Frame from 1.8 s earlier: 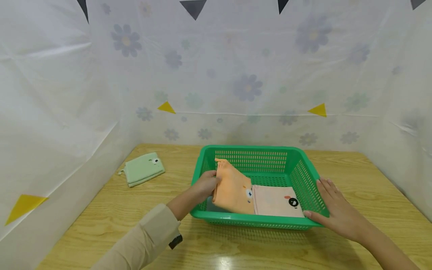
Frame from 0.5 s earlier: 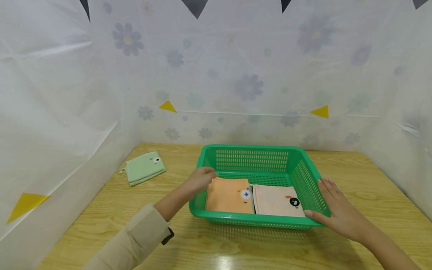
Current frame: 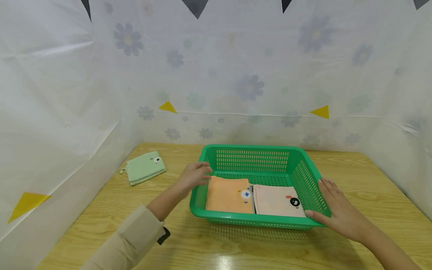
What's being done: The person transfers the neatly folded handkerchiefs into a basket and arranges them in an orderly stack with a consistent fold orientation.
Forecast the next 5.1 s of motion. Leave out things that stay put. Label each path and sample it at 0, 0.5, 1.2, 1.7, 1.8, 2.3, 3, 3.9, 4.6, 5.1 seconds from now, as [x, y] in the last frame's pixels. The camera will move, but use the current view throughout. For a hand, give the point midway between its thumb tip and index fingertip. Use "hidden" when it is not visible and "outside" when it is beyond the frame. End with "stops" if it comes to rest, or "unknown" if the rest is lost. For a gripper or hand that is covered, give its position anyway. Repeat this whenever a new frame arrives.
left hand: [212, 166] [201, 159] [186, 158] [174, 161] [172, 162] [155, 165] [143, 170] [130, 175] [133, 181] [133, 182]

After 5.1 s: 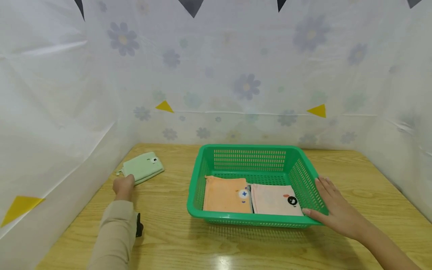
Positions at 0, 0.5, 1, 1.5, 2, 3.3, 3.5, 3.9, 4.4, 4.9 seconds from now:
left hand: [129, 183] [129, 182] [132, 181] [135, 180] [138, 179] [147, 179] [146, 180] [143, 182] stops

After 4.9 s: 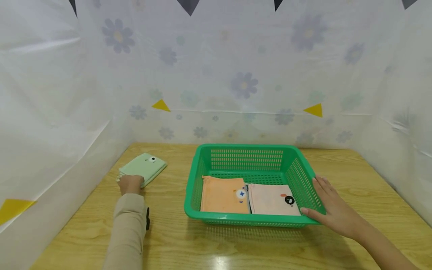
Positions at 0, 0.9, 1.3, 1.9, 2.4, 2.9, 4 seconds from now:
left hand: [135, 182] [134, 173] [134, 173] [135, 169] [129, 178] [135, 178] [138, 172]

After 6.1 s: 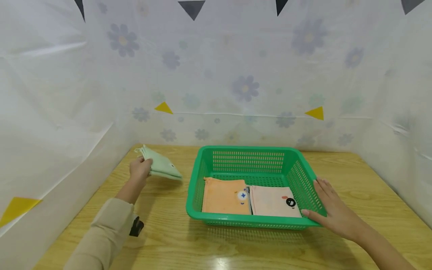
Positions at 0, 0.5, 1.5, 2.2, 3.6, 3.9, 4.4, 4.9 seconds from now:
folded light green handkerchief: [160, 164] [161, 160] [161, 150] [178, 150] [218, 166] [225, 171] [234, 178] hidden
left hand: [150, 159] [151, 154] [148, 143] [165, 143] [206, 157] [214, 161] [222, 166] unknown

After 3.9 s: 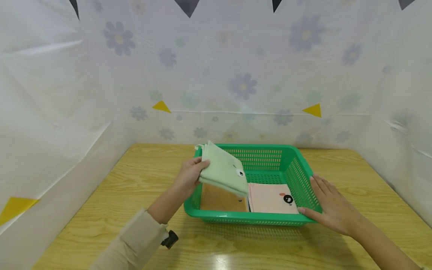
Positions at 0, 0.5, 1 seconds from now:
folded light green handkerchief: [223, 170] [232, 176] hidden
left hand: [212, 159] [220, 164] unknown

